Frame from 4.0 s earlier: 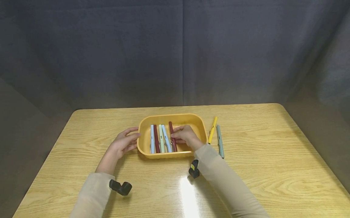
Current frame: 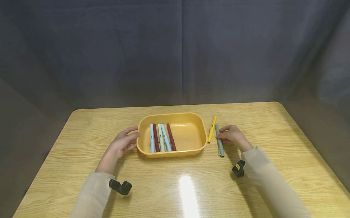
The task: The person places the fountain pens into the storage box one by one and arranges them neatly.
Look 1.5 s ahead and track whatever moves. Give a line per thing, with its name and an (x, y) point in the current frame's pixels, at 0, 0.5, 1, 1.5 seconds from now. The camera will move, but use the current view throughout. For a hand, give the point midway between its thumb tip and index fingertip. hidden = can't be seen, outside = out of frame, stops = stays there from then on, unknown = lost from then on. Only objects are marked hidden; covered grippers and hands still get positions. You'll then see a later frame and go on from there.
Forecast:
gray-green fountain pen: (219, 140) (219, 140) (221, 136) (223, 126)
right hand: (216, 133) (216, 133) (218, 129) (222, 120)

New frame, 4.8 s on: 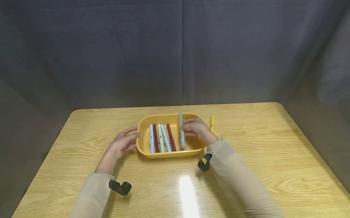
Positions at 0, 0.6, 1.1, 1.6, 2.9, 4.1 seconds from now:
gray-green fountain pen: (182, 131) (178, 134) (177, 135) stops
right hand: (182, 124) (179, 128) (177, 130) (177, 131) (178, 129) (208, 115)

